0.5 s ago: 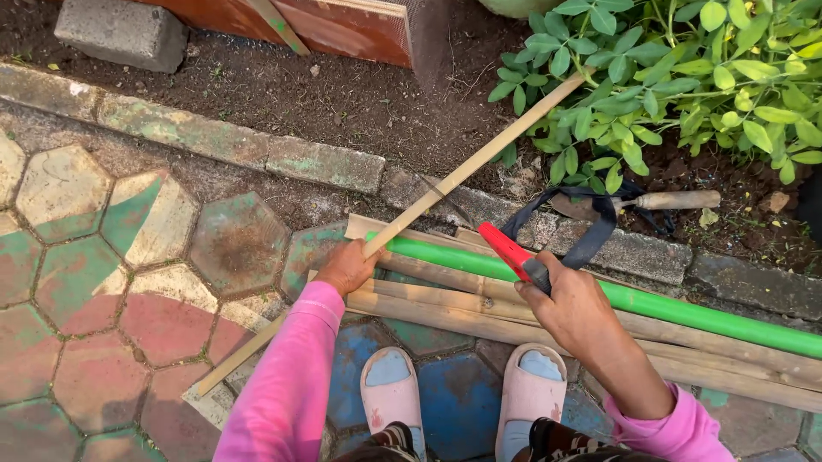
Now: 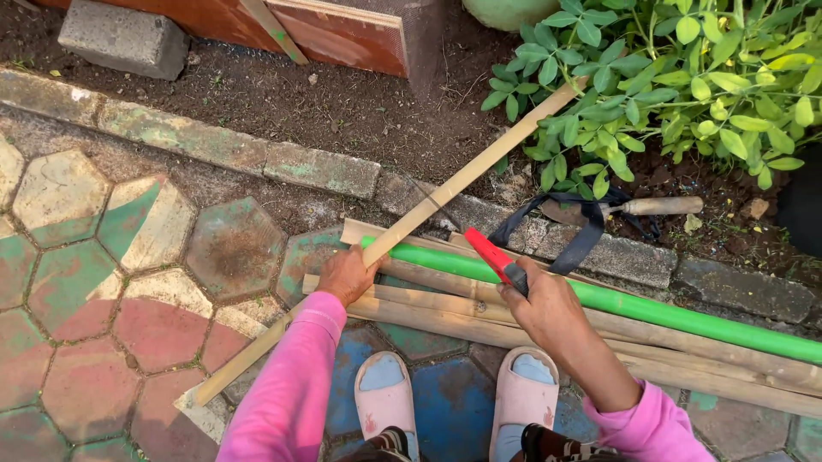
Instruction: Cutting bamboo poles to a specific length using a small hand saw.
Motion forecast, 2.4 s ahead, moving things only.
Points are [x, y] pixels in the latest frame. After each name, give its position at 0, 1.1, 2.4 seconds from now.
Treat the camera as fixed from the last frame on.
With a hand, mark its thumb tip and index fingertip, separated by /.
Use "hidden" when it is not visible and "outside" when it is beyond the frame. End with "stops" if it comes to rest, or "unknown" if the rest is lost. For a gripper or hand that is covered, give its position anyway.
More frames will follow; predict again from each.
long split bamboo strip: [390, 239] [399, 242] [416, 269]
red-handled hand saw: [474, 239] [508, 279] [514, 323]
left hand: [385, 260]/[361, 261] [394, 262]/[360, 262] [395, 320]/[361, 313]
right hand: [502, 286]/[515, 272] [540, 332]/[548, 322] [553, 383]/[561, 368]

